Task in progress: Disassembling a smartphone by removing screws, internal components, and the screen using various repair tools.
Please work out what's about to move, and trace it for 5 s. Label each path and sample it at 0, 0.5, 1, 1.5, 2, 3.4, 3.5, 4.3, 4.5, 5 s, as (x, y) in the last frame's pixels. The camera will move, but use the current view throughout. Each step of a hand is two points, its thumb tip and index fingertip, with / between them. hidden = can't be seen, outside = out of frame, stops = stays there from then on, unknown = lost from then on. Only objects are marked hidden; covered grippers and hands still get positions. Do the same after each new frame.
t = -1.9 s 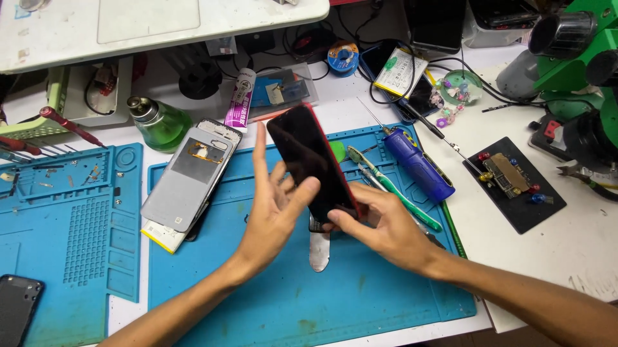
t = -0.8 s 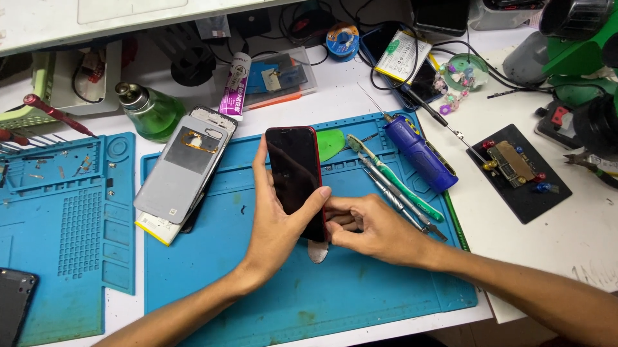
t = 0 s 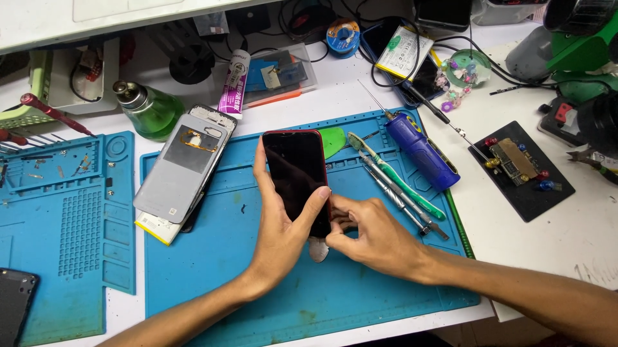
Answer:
smartphone body with screen and battery: (297, 179) (301, 182) (299, 179) (318, 193) (321, 181) (312, 193) (312, 194) (315, 212) (318, 215) (305, 203)
red phone back frame: (303, 179) (306, 182) (304, 179) (322, 193) (325, 179) (314, 188) (314, 189) (317, 201) (319, 205) (305, 188)
left hand: (321, 188)/(261, 139) (316, 181)/(277, 134) (315, 182)/(268, 136) (329, 196)/(296, 140) (340, 202)/(301, 139) (339, 217)/(332, 156) (339, 218)/(334, 158) (337, 238)/(347, 182) (338, 244)/(350, 186) (333, 220)/(335, 172)
right hand: (332, 231)/(325, 231) (323, 225)/(315, 231) (320, 220)/(308, 214) (345, 180)/(340, 142) (357, 166)/(344, 152) (358, 175)/(342, 160) (358, 174)/(343, 163) (365, 200)/(359, 203) (364, 204)/(361, 208) (365, 186)/(349, 185)

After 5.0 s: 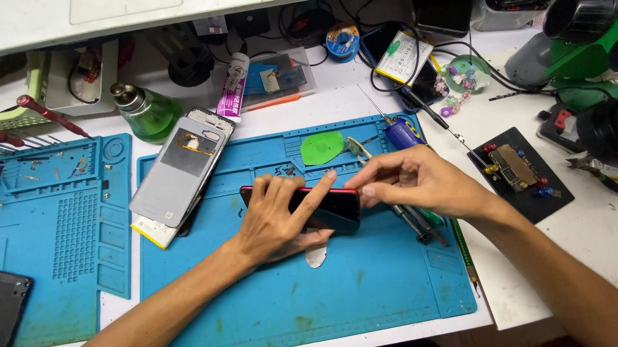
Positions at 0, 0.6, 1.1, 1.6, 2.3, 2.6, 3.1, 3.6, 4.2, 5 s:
smartphone body with screen and battery: (303, 208) (310, 213) (315, 216) (322, 170) (301, 180) (329, 208) (318, 208) (292, 192) (306, 190) (310, 182)
red phone back frame: (303, 194) (310, 198) (314, 204) (325, 163) (307, 178) (334, 208) (331, 208) (295, 192) (309, 189) (312, 181)
left hand: (331, 226)/(334, 177) (335, 232)/(343, 187) (337, 238)/(348, 195) (329, 205)/(295, 150) (303, 190)/(261, 135) (327, 212)/(295, 156) (334, 214)/(301, 146) (296, 191)/(264, 131) (308, 194)/(284, 137) (315, 203)/(300, 139)
right hand: (364, 192)/(348, 191) (369, 205)/(353, 203) (372, 211)/(359, 213) (378, 178)/(358, 170) (336, 214)/(331, 207) (352, 184)/(341, 151) (357, 174)/(344, 152) (321, 263)/(306, 191) (325, 259)/(312, 180) (331, 244)/(314, 172)

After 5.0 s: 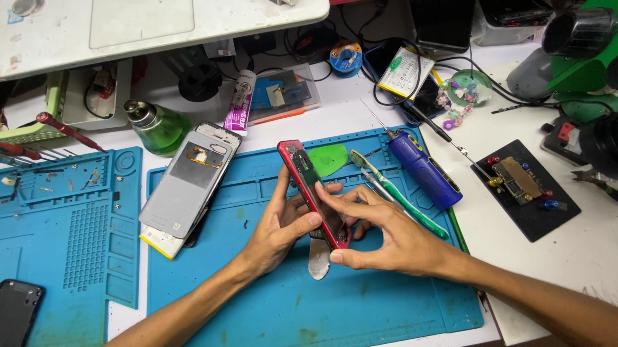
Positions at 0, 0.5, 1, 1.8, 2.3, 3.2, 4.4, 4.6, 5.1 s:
smartphone body with screen and battery: (313, 197) (315, 196) (318, 194) (318, 195) (317, 195) (308, 205) (272, 189) stops
red phone back frame: (315, 196) (315, 196) (318, 194) (318, 195) (317, 195) (308, 205) (272, 189) stops
silver precision screwdriver: (375, 185) hidden hidden hidden hidden hidden (353, 226) (350, 230) (350, 230)
left hand: (318, 217)/(303, 155) (315, 227)/(311, 163) (316, 238)/(315, 178) (314, 239)/(314, 173) (314, 239)/(315, 173) (316, 220)/(304, 162) (292, 190)/(232, 151) stops
right hand: (334, 258)/(317, 186) (328, 265)/(319, 193) (329, 249)/(319, 197) (327, 256)/(318, 196) (325, 255)/(318, 196) (344, 226)/(341, 185) (351, 235)/(344, 222) (347, 238)/(335, 226) (347, 238)/(338, 229)

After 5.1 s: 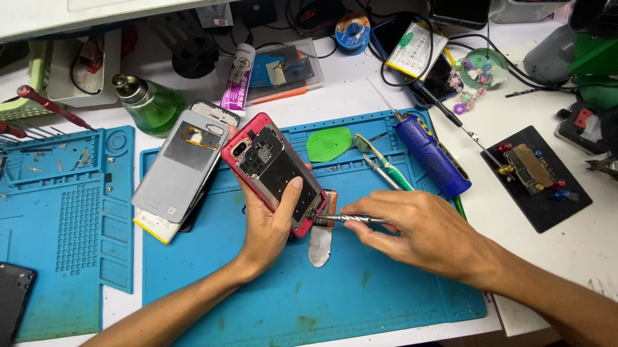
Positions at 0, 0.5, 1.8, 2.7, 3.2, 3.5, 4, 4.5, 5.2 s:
smartphone body with screen and battery: (273, 175) (275, 179) (276, 180) (272, 178) (270, 182) (277, 178) (283, 173) (296, 175) (296, 192)
red phone back frame: (273, 175) (276, 179) (277, 181) (273, 178) (273, 181) (280, 177) (286, 172) (300, 173) (309, 177)
silver precision screwdriver: (355, 219) (350, 223) (356, 224) (366, 175) (352, 162) (370, 186) hidden hidden hidden
left hand: (297, 179)/(231, 135) (301, 186)/(233, 142) (301, 187)/(234, 143) (298, 181)/(253, 138) (292, 182)/(247, 138) (268, 184)/(253, 132) (276, 186)/(235, 138) (303, 199)/(267, 140) (297, 197)/(269, 143)
right hand: (352, 227)/(342, 217) (352, 230)/(385, 235) (355, 244)/(360, 208) (359, 186)/(348, 167) (356, 173)/(354, 167) (376, 196)/(368, 177) (321, 245)/(314, 188) (328, 242)/(314, 183) (341, 240)/(320, 177)

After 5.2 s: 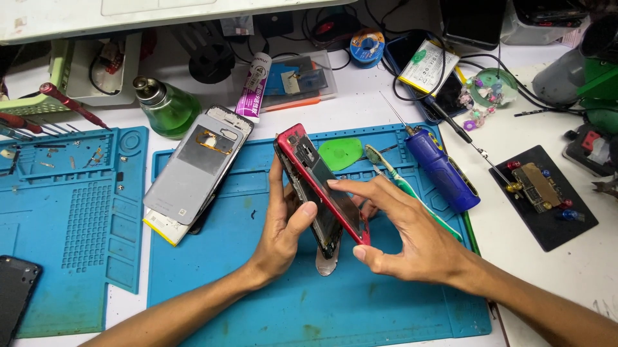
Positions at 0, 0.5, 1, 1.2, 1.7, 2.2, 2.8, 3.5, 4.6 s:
smartphone body with screen and battery: (309, 200) (296, 187) (303, 193) (312, 196) (289, 187) (288, 192) (314, 205) (327, 210) (332, 212)
red phone back frame: (323, 185) (338, 171) (354, 148) (377, 123) (369, 127) (353, 123) (324, 126) stops
left hand: (311, 205)/(283, 150) (292, 191)/(290, 158) (311, 198)/(297, 159) (321, 201)/(313, 163) (298, 192)/(270, 150) (300, 196)/(274, 154) (324, 220)/(314, 157) (330, 231)/(330, 165) (339, 230)/(330, 165)
right hand: (354, 250)/(334, 186) (369, 235)/(344, 172) (383, 212)/(366, 166) (405, 163)/(390, 141) (401, 165)/(391, 132) (404, 135)/(397, 131) (376, 170)/(366, 156) (360, 192)/(356, 185) (359, 197)/(361, 193)

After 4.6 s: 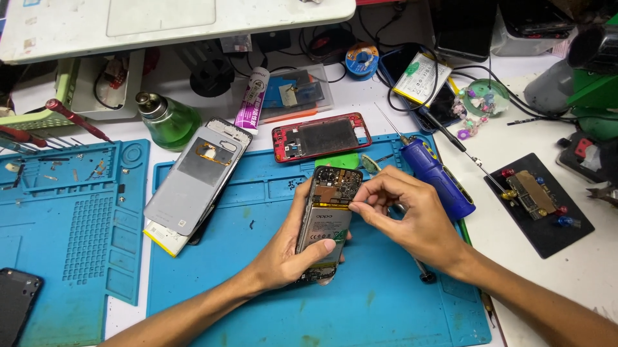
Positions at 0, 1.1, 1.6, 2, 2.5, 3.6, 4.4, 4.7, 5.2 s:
smartphone body with screen and battery: (327, 223) (330, 228) (330, 228) (331, 234) (332, 233) (290, 204) (327, 234) (329, 235) (332, 240)
left hand: (334, 241)/(325, 177) (336, 249)/(329, 183) (338, 251)/(327, 179) (341, 258)/(334, 187) (340, 254)/(338, 187) (297, 210)/(269, 159) (334, 250)/(337, 188) (337, 254)/(333, 186) (345, 266)/(335, 190)
right hand: (353, 208)/(356, 204) (359, 202)/(358, 195) (361, 201)/(350, 184) (363, 201)/(357, 198) (357, 204)/(361, 195) (368, 174)/(368, 171) (349, 202)/(348, 193) (349, 204)/(344, 191) (346, 204)/(348, 197)

